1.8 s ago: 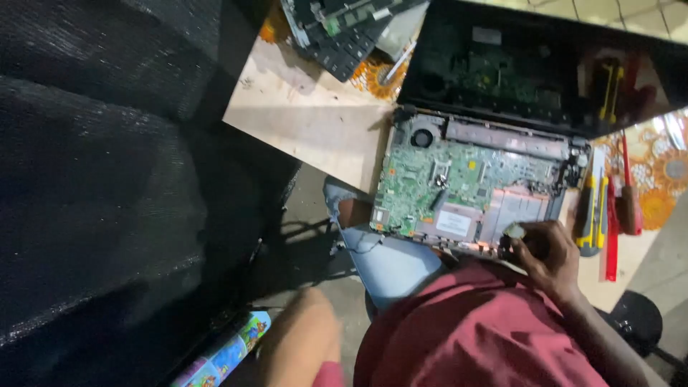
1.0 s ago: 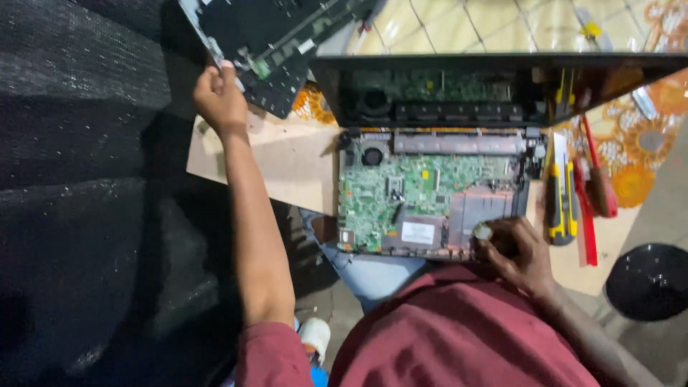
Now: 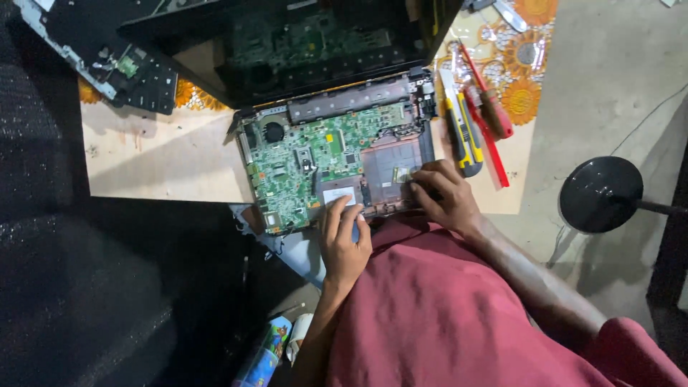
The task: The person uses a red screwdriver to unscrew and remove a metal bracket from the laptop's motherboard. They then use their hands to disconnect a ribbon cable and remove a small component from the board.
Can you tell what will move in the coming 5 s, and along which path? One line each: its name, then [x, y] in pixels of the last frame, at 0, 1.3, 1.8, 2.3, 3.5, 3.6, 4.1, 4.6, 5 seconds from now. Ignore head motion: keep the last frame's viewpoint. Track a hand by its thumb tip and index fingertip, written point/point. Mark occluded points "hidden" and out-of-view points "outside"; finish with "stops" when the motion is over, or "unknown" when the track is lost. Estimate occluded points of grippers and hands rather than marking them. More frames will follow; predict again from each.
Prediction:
red screwdriver: [487, 97] hidden [502, 104] [529, 89] [546, 83] [543, 102] [450, 213] [451, 225] [442, 219]
left hand: [357, 214]/[361, 206] [194, 184]/[193, 174] [171, 128]/[165, 131] [172, 131]/[167, 140] [174, 151]/[163, 147] [213, 169]/[205, 167] [363, 239]/[366, 234] [365, 248]/[367, 242] [359, 250]/[360, 243]

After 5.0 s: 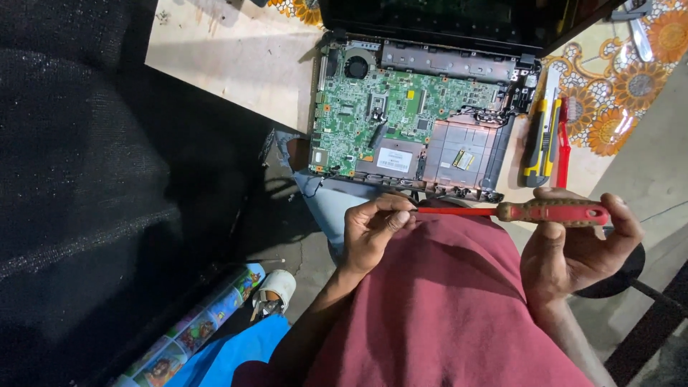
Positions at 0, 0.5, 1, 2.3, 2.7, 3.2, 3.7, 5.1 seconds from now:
red screwdriver: [515, 212] [496, 210] [499, 195] [530, 118] [511, 110] [496, 105] [473, 98] [463, 99]
left hand: [405, 216]/[409, 209] [399, 219]/[403, 211] [404, 201]/[408, 186] [420, 165]/[418, 142] [422, 144]/[425, 114] stops
right hand: [555, 226]/[609, 205] [529, 233]/[573, 205] [531, 213]/[577, 189] [542, 137]/[599, 116] [521, 133]/[568, 113] [506, 126]/[542, 98] [497, 110]/[498, 84] [480, 101]/[489, 109]

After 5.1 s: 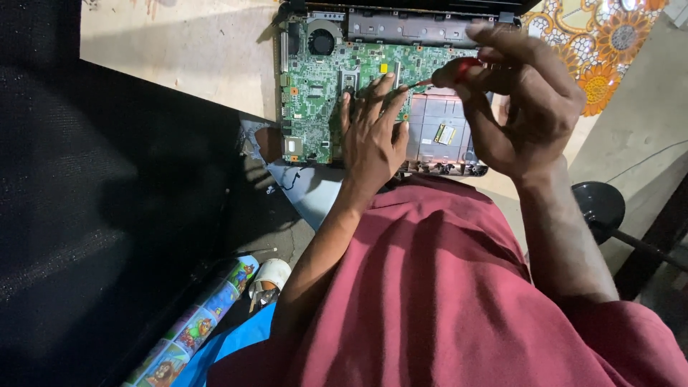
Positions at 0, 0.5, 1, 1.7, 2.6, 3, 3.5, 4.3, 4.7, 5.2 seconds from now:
red screwdriver: [447, 75] [447, 76] [454, 77] [451, 65] [462, 69] [458, 71] [459, 71] [467, 50] [441, 85] [467, 63]
right hand: [466, 77]/[477, 85] [442, 81]/[468, 78] [456, 66]/[482, 88] [433, 76]/[485, 54] [455, 70]/[504, 65] [451, 73]/[502, 63] [449, 69]/[500, 64] [464, 49]/[510, 25] [436, 94]/[459, 83] [470, 71]/[512, 53]

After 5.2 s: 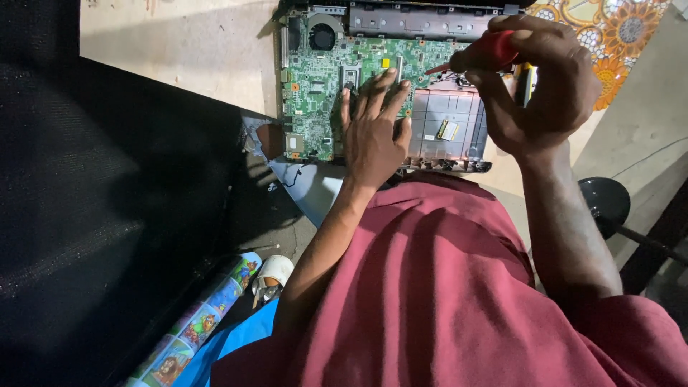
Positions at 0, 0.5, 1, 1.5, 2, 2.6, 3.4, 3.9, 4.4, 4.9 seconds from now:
red screwdriver: [471, 57] [462, 61] [468, 61] [487, 52] [492, 47] [520, 34] [511, 14] [498, 11] outside outside
left hand: [408, 118]/[406, 82] [409, 120]/[407, 85] [421, 87]/[409, 87] [426, 74]/[421, 57] [419, 82]/[420, 72] [425, 81]/[423, 64] [422, 62]/[420, 49] [424, 62]/[419, 49] [424, 78]/[420, 57] [422, 73]/[420, 53]
right hand: [474, 65]/[517, 46] [462, 66]/[502, 46] [471, 71]/[518, 49] [493, 68]/[549, 42] [501, 62]/[557, 33] [545, 54]/[599, 25] [531, 42]/[591, 8] [511, 51]/[554, 5] outside/[508, 15] outside

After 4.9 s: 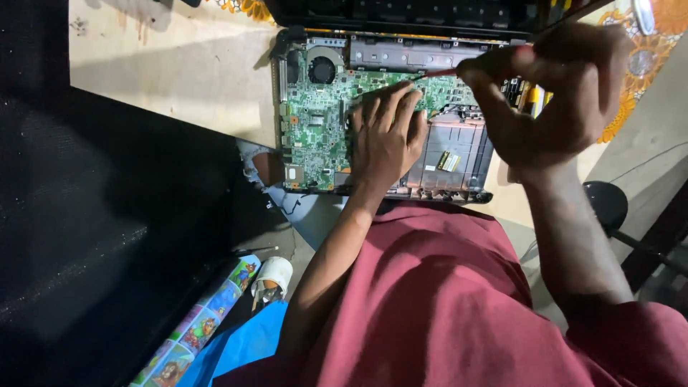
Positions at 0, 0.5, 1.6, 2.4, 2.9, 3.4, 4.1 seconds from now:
red screwdriver: [477, 68] [458, 88] [460, 102] [462, 104] [472, 96] [479, 91] [559, 102]
right hand: [462, 63]/[520, 58] [475, 85]/[480, 93] [444, 102]/[493, 96] [478, 105]/[500, 103] [450, 107]/[504, 79] [457, 96]/[519, 85] [573, 103]/[625, 107]

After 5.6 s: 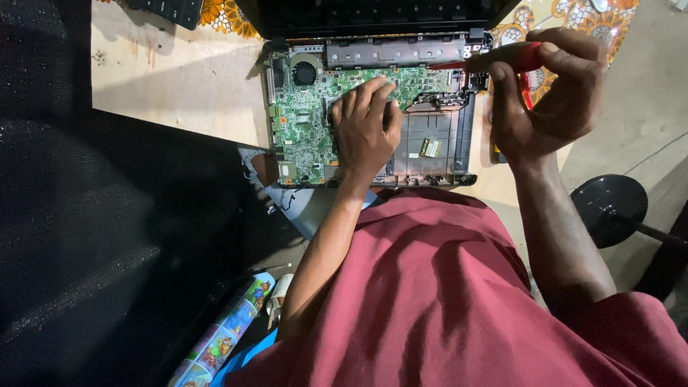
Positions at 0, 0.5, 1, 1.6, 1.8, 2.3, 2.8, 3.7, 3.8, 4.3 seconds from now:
red screwdriver: [488, 60] [493, 65] [485, 69] [483, 69] [476, 73] [497, 53] [486, 48] [482, 45] [479, 46] [463, 50]
left hand: [394, 104]/[391, 87] [411, 90]/[406, 63] [395, 100]/[406, 81] [400, 97]/[409, 85] [404, 98]/[409, 85] [416, 97]/[408, 73] [420, 99]/[415, 77] [420, 97]/[419, 71] [420, 98]/[417, 73] [420, 97]/[419, 68]
right hand: [499, 63]/[542, 56] [516, 68]/[556, 58] [500, 75]/[560, 46] [488, 77]/[561, 49] [478, 90]/[540, 56] [507, 72]/[566, 35] [493, 65]/[545, 34] [490, 60]/[537, 24] [489, 55]/[533, 23] [481, 58]/[501, 44]

